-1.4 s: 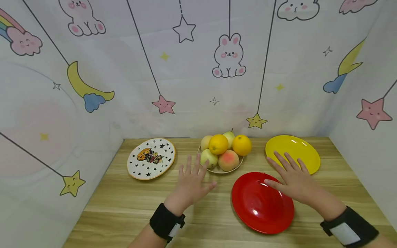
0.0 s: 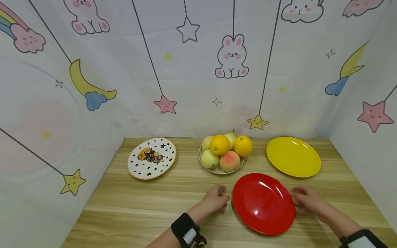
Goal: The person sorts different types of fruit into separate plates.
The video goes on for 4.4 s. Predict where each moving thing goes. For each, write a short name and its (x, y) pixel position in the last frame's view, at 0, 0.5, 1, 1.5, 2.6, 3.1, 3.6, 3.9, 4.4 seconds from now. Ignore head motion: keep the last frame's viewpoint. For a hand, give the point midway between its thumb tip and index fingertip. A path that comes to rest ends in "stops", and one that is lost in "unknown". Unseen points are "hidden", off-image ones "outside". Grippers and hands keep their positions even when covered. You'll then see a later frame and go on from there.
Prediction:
red plate: (264, 204) (264, 204) (262, 204) (252, 205) (229, 207) (222, 206) (220, 205) stops
left hand: (225, 191) (228, 192) (230, 193) (221, 194) (200, 198) (194, 197) stops
right hand: (287, 189) (285, 193) (283, 197) (272, 198) (249, 199) (242, 198) (240, 197) stops

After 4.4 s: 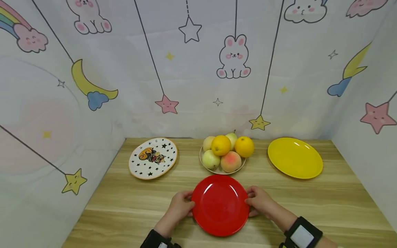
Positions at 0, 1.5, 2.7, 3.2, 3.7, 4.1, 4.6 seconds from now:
white Halloween plate with black stars: (153, 158) (153, 158) (153, 159) (153, 160) (153, 168) (154, 175) (155, 189)
left hand: (192, 196) (126, 172) (131, 172) (130, 173) (128, 178) (127, 182) (128, 187)

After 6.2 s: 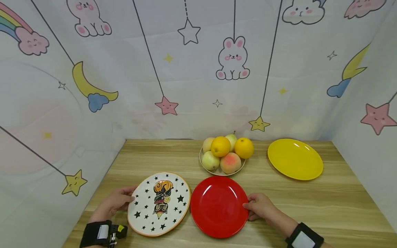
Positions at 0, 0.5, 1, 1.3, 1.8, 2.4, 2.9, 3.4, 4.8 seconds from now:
right hand: (239, 204) (239, 204) (239, 204) (238, 203) (239, 203) (240, 199) (259, 188) (284, 163) (315, 167)

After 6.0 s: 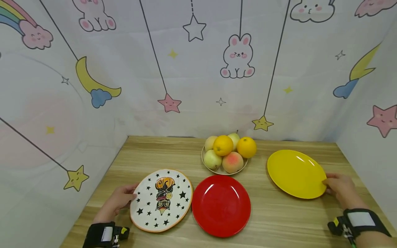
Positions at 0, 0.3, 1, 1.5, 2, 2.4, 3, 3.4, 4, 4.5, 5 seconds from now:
yellow plate: (297, 174) (296, 179) (296, 193) (293, 201) (291, 205) (288, 206) (287, 208) stops
right hand: (318, 178) (318, 181) (319, 193) (316, 199) (314, 202) (310, 202) (309, 205) stops

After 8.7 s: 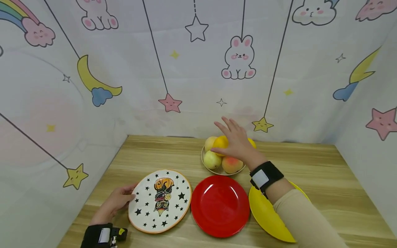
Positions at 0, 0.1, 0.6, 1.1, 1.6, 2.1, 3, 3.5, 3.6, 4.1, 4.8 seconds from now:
orange: (222, 145) (222, 145) (222, 145) (221, 146) (221, 146) (217, 145) (192, 156) (181, 168) (178, 171) (171, 184) (167, 196)
right hand: (210, 136) (208, 136) (206, 142) (209, 145) (210, 145) (206, 145) (181, 156) (169, 169) (167, 172) (160, 185) (156, 199)

